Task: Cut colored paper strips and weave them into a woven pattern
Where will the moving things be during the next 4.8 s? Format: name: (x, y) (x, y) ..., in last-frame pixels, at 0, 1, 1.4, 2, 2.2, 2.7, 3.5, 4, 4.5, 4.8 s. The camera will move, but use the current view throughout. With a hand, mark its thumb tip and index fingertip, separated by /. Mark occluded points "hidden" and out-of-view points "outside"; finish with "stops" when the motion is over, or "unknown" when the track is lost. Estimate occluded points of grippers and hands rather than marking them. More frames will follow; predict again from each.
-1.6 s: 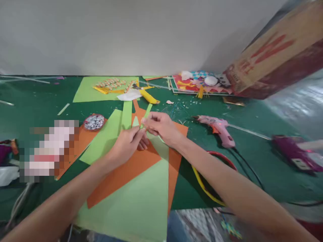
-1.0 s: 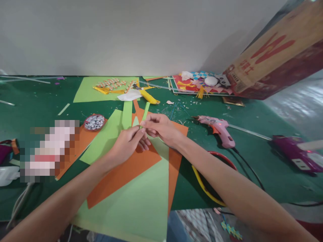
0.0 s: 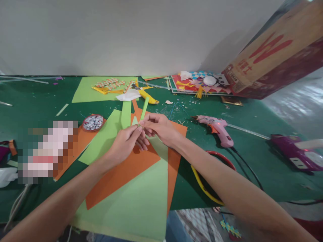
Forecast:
narrow green paper strip: (143, 115) (145, 113) (146, 113) (145, 112) (145, 111) (146, 110) (147, 107) (143, 105) (146, 104) (150, 103)

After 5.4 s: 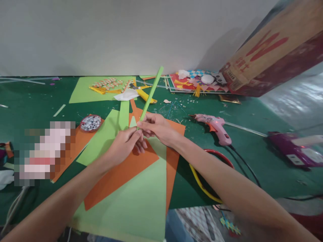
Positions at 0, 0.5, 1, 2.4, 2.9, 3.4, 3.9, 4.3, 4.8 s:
narrow green paper strip: (148, 101) (149, 100) (150, 99) (148, 98) (151, 98) (151, 97) (157, 96) (154, 97) (149, 97)
left hand: (142, 130)/(142, 141) (143, 130)/(141, 141) (141, 129)/(141, 141) (139, 128)/(140, 139) (141, 128)/(141, 139) (141, 128)/(140, 139) (141, 127)/(141, 137) (142, 126)/(142, 136) (142, 122)/(145, 133)
right hand: (134, 125)/(146, 128) (133, 123)/(146, 127) (135, 123)/(146, 125) (135, 123)/(144, 127) (135, 122)/(146, 126) (135, 123)/(144, 127) (138, 119)/(145, 124) (139, 117)/(146, 122) (138, 120)/(145, 124)

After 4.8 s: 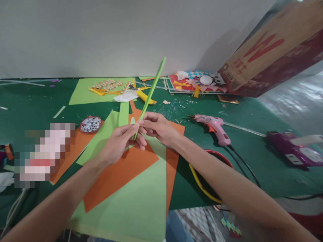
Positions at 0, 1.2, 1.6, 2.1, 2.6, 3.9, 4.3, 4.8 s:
narrow green paper strip: (148, 99) (143, 102) (134, 111) (124, 105) (132, 106) (120, 99) (113, 100) (132, 102)
left hand: (142, 123)/(144, 134) (135, 120)/(136, 125) (136, 126)/(133, 132) (132, 119)/(126, 126) (136, 122)/(131, 130) (138, 121)/(130, 129) (130, 116)/(123, 123) (141, 126)/(133, 132)
right hand: (138, 121)/(145, 125) (131, 130)/(144, 132) (130, 138)/(139, 138) (130, 150)/(137, 149) (134, 142)/(137, 141) (139, 134)/(143, 133) (139, 137)/(140, 136) (142, 134)/(146, 134)

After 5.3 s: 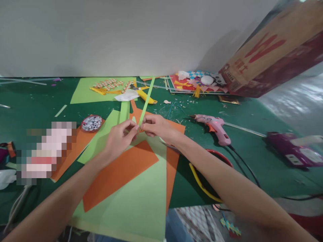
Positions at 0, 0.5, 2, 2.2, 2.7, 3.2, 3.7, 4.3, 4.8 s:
narrow green paper strip: (145, 106) (153, 108) (141, 125) (141, 127) (138, 130) (141, 126) (139, 128) (135, 137) (130, 144)
left hand: (140, 126)/(137, 133) (138, 132)/(135, 138) (142, 129)/(138, 139) (139, 130)/(138, 141) (140, 129)/(138, 139) (141, 132)/(137, 141) (141, 131)/(137, 140) (142, 132)/(138, 141) (139, 131)/(138, 142)
right hand: (142, 129)/(145, 129) (143, 129)/(146, 129) (143, 131)/(147, 131) (144, 128)/(148, 129) (140, 129)/(147, 129) (136, 129)/(150, 134) (140, 130)/(146, 132) (146, 129)/(148, 130) (147, 127)/(154, 128)

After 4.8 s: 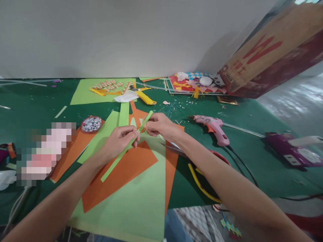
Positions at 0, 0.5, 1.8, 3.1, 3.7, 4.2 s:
narrow green paper strip: (129, 145) (125, 151) (137, 154) (139, 158) stops
orange paper strip: (135, 113) (135, 113) (135, 113) (130, 126) (135, 130) (143, 129)
left hand: (138, 132)/(137, 142) (139, 133)/(137, 143) (135, 128)/(131, 132) (132, 118)/(132, 122) (141, 127)/(136, 116) (144, 135)/(144, 124)
right hand: (146, 128)/(153, 129) (146, 126)/(147, 126) (137, 134)/(133, 123) (146, 107)/(143, 112) (139, 117)/(148, 125) (149, 106)/(145, 110)

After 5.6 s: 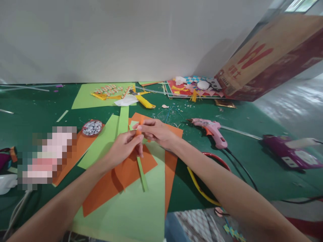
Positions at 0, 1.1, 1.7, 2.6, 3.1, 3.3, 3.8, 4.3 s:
orange paper strip: (126, 152) (118, 173) stops
right hand: (135, 127)/(140, 132) (134, 129)/(143, 134) (136, 125)/(135, 130) (135, 125)/(133, 131) (136, 126)/(132, 132) (135, 126)/(132, 131) (135, 127)/(135, 132) (135, 126)/(139, 133)

